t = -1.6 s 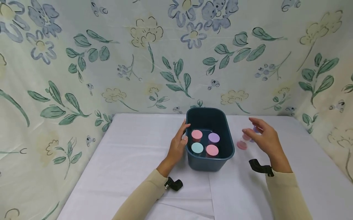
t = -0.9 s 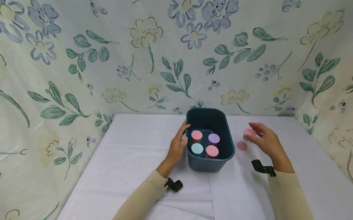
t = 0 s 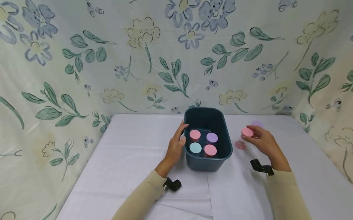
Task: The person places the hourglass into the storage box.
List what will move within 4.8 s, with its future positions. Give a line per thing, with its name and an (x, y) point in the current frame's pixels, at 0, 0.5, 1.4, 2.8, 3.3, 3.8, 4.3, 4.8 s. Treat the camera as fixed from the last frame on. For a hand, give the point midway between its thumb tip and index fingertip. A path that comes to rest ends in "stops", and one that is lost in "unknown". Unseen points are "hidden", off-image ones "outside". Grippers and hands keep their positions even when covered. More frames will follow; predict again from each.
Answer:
pink hourglass: (244, 139) (244, 139) (243, 137) (240, 134) (240, 133) (241, 128) (241, 121) (239, 117)
right hand: (248, 132) (248, 132) (249, 129) (246, 125) (245, 124) (245, 119) (246, 113) (243, 109)

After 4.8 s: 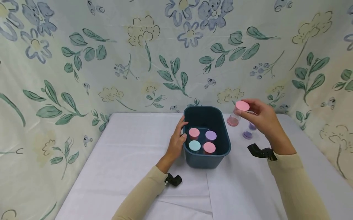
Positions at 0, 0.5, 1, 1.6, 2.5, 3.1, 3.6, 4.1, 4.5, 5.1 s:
pink hourglass: (237, 114) (229, 112) (221, 113) (217, 114) (212, 119) (209, 123) (209, 124) stops
right hand: (242, 107) (235, 104) (225, 105) (218, 107) (214, 114) (212, 120) (212, 122) (212, 123) stops

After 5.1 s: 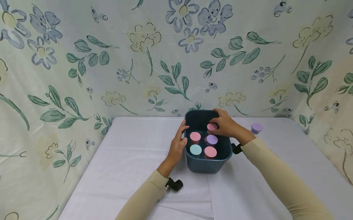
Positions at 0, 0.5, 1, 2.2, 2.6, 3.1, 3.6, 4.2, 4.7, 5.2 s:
purple hourglass: (254, 131) (254, 131) (254, 131) (254, 131) (254, 131) (254, 134) (253, 133) (252, 133) (250, 130) (247, 123)
right hand: (213, 128) (214, 122) (221, 116) (252, 116) (257, 120) (260, 124) (260, 125) (259, 125) (257, 121) (252, 114)

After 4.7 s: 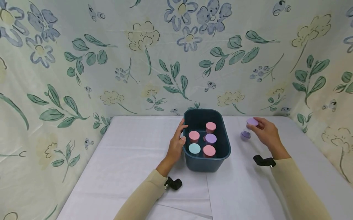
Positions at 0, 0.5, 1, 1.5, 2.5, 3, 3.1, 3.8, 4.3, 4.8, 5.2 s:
purple hourglass: (249, 129) (245, 122) (240, 116) (237, 111) (216, 109) (207, 113) (205, 113) (198, 117) (195, 121) (195, 124) (195, 125)
right hand: (255, 121) (251, 113) (246, 107) (243, 102) (220, 102) (210, 106) (208, 107) (200, 111) (197, 116) (197, 120) (197, 122)

